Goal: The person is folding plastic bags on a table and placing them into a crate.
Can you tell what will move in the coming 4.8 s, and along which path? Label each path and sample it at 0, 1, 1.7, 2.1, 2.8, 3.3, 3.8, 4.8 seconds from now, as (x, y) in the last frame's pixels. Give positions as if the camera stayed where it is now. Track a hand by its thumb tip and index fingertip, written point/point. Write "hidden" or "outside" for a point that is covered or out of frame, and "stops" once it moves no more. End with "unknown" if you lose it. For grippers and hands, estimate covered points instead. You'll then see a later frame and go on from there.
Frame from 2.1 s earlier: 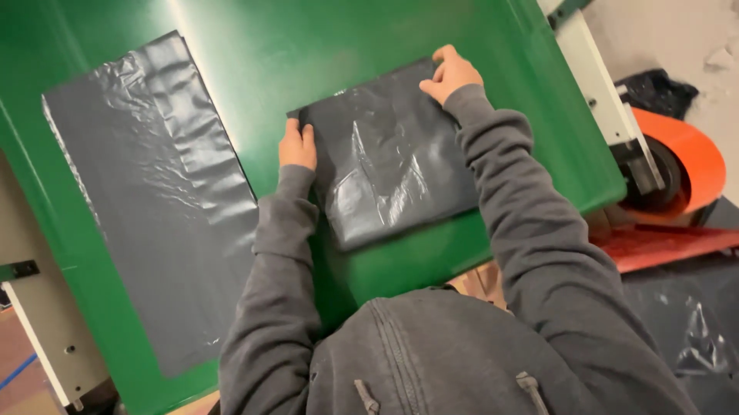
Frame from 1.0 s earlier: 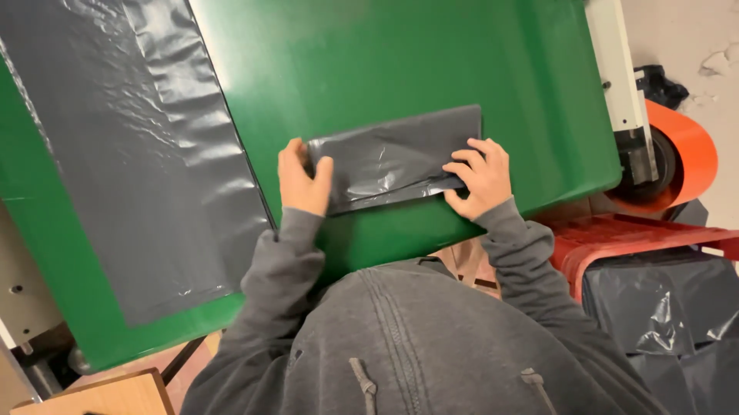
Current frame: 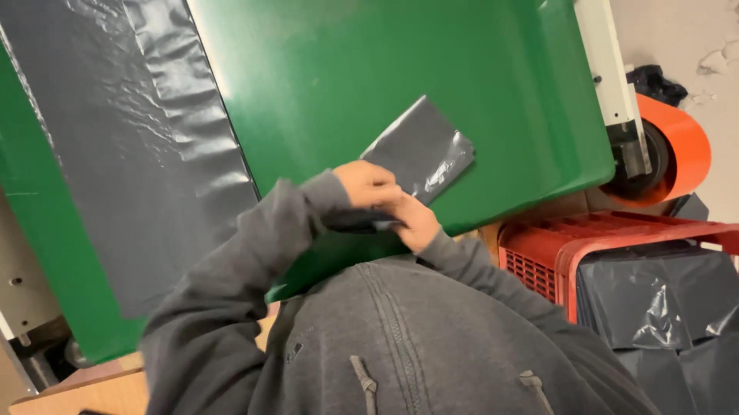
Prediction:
dark gray plastic bag: (410, 159) (378, 168) (349, 219) stops
dark gray plastic bag: (133, 144) (133, 144) (155, 135) (155, 122) (226, 175) (237, 181) (216, 159) (210, 216)
left hand: (390, 195)/(389, 198) (322, 180)/(309, 147) (209, 244)/(178, 192) (214, 234)/(177, 191) (155, 175)/(147, 168) (150, 127)/(137, 115) (89, 112)/(179, 122) (188, 243)/(197, 246)
right hand: (394, 223)/(381, 198) (377, 154)/(386, 119) (267, 161)/(279, 173) (241, 160)/(273, 145) (377, 162)/(327, 176) (279, 126)/(284, 94) (259, 122)/(250, 107) (207, 266)/(191, 262)

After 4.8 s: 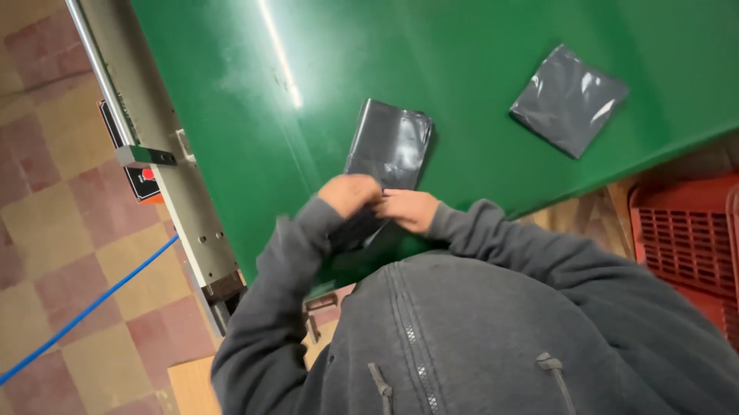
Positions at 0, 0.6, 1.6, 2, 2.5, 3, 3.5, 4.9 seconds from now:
dark gray plastic bag: (568, 101) (568, 101) (554, 9) outside outside outside outside hidden
dark gray plastic bag: (383, 167) (386, 120) (513, 43) (562, 46) outside outside outside outside
left hand: (369, 196)/(375, 199) (359, 111)/(345, 110) (494, 32)/(468, 17) (529, 57)/(544, 31) outside outside outside (604, 290)/(605, 277)
right hand: (395, 211)/(380, 210) (404, 134)/(403, 132) (536, 60)/(557, 54) (552, 74)/outside outside outside outside (703, 279)/(681, 270)

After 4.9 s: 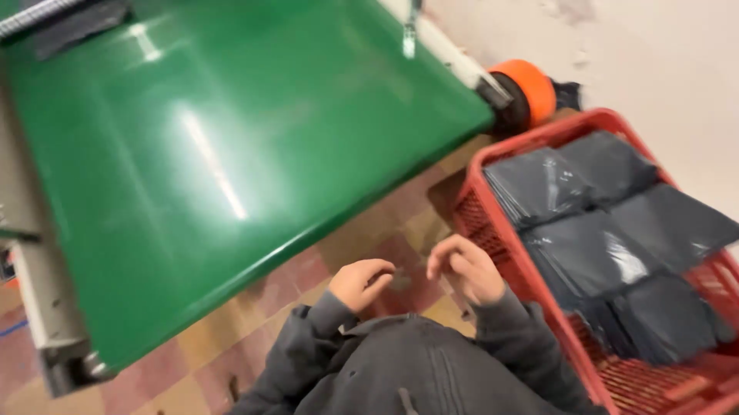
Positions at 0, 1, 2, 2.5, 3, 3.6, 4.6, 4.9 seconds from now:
dark gray plastic bag: hidden (324, 92) (321, 84) (331, 127) (320, 137) (329, 149) (344, 140) (355, 152)
left hand: (390, 280)/(394, 270) (334, 266)/(328, 229) (373, 192)/(343, 169) (308, 217)/(311, 208) (264, 146)/(260, 149) (282, 139)/(263, 132) (333, 155)/(309, 131) (344, 175)/(319, 148)
right hand: (451, 254)/(438, 250) (409, 201)/(410, 201) (410, 107)/(419, 97) (448, 158)/(430, 133) (356, 85)/(358, 77) (351, 97)/(351, 82) (353, 167)/(347, 131) (362, 160)/(364, 118)

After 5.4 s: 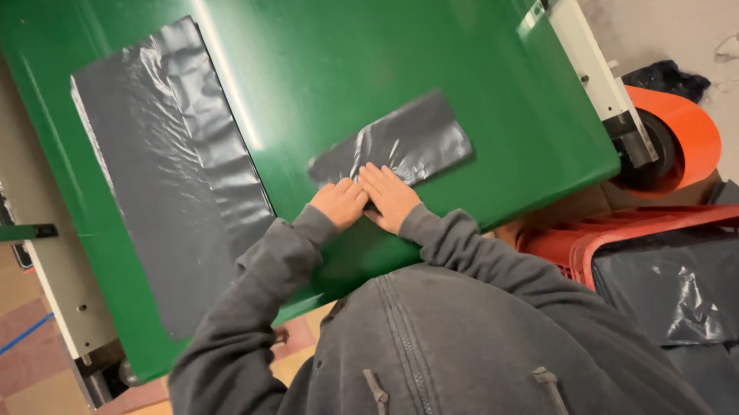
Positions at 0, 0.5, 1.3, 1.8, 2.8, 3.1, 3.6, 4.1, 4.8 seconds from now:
dark gray plastic bag: (393, 148) (401, 163) (381, 176) (366, 193) stops
dark gray plastic bag: (173, 173) (173, 173) (173, 173) (186, 190) (267, 197) (265, 206) (254, 208) (241, 201) (288, 213)
left hand: (365, 205)/(361, 199) (372, 156)/(358, 164) (237, 242)/(193, 208) (256, 297)/(219, 251) (175, 172)/(167, 171) (176, 170)/(166, 169) (133, 176)/(201, 178) (203, 254)/(170, 231) (241, 214)/(239, 226)
right hand: (368, 216)/(361, 179) (426, 170)/(423, 167) (354, 196)/(355, 151) (267, 269)/(245, 229) (294, 150)/(304, 137) (281, 146)/(279, 118) (273, 160)/(266, 156) (298, 206)/(286, 197) (307, 225)/(310, 227)

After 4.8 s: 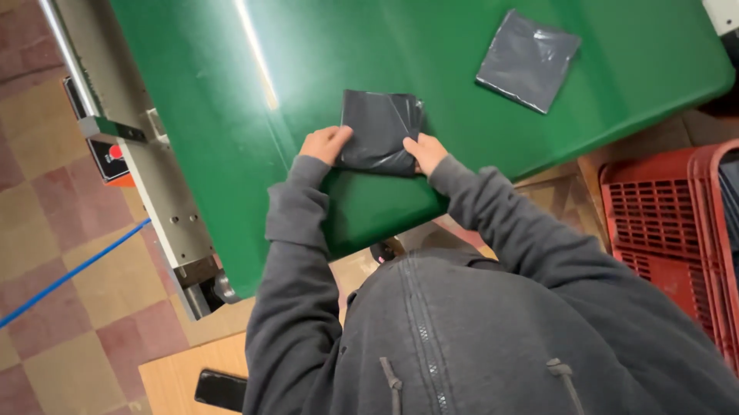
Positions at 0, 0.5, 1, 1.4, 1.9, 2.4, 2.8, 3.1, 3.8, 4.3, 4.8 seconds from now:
dark gray plastic bag: (528, 61) (528, 61) (528, 61) (588, 10) outside outside outside outside outside hidden hidden
dark gray plastic bag: (381, 133) (411, 124) (538, 31) (524, 39) (594, 43) outside outside outside outside hidden hidden
left hand: (346, 127)/(340, 144) (384, 119)/(374, 117) (500, 15)/(483, 20) (505, 25)/(474, 26) (558, 72)/(558, 50) outside outside (720, 224)/outside (582, 187)/(595, 167) (519, 154)/(495, 175) (486, 181)/(486, 167)
right hand: (404, 142)/(405, 146) (423, 143)/(428, 134) (563, 38)/(571, 25) (549, 41)/(566, 38) (588, 59)/outside outside outside outside outside outside (610, 106)/(619, 106)

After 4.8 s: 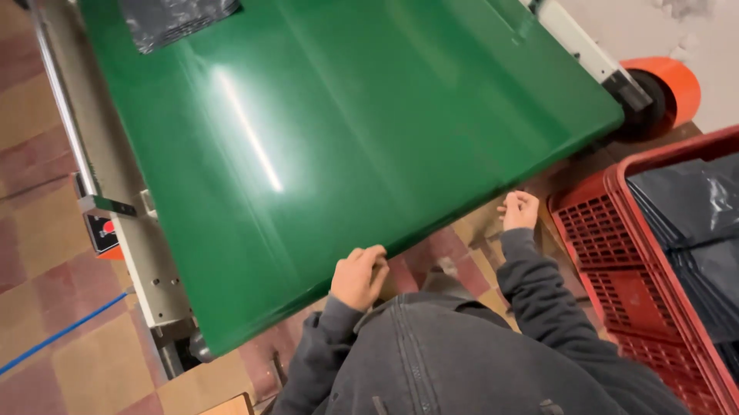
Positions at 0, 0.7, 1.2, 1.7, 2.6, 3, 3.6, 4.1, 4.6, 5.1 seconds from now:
dark gray plastic bag: hidden (430, 76) (446, 99) (460, 99) (450, 126) (451, 127) (469, 120) (479, 109) (495, 126) (491, 124)
left hand: (386, 272)/(384, 259) (419, 265)/(427, 226) (449, 216)/(456, 179) (463, 205)/(455, 181) (374, 119)/(364, 115) (430, 111)/(415, 100) (372, 128)/(396, 123) (427, 98)/(398, 65) (438, 159)/(441, 149) (471, 150)/(462, 131)
right hand: (512, 194)/(520, 194) (517, 172)/(533, 164) (514, 134)/(539, 123) (528, 115)/(535, 100) (485, 67)/(491, 50) (476, 73)/(478, 49) (533, 132)/(521, 130) (534, 141)/(523, 138) (545, 138)/(531, 135) (549, 128)/(542, 116)

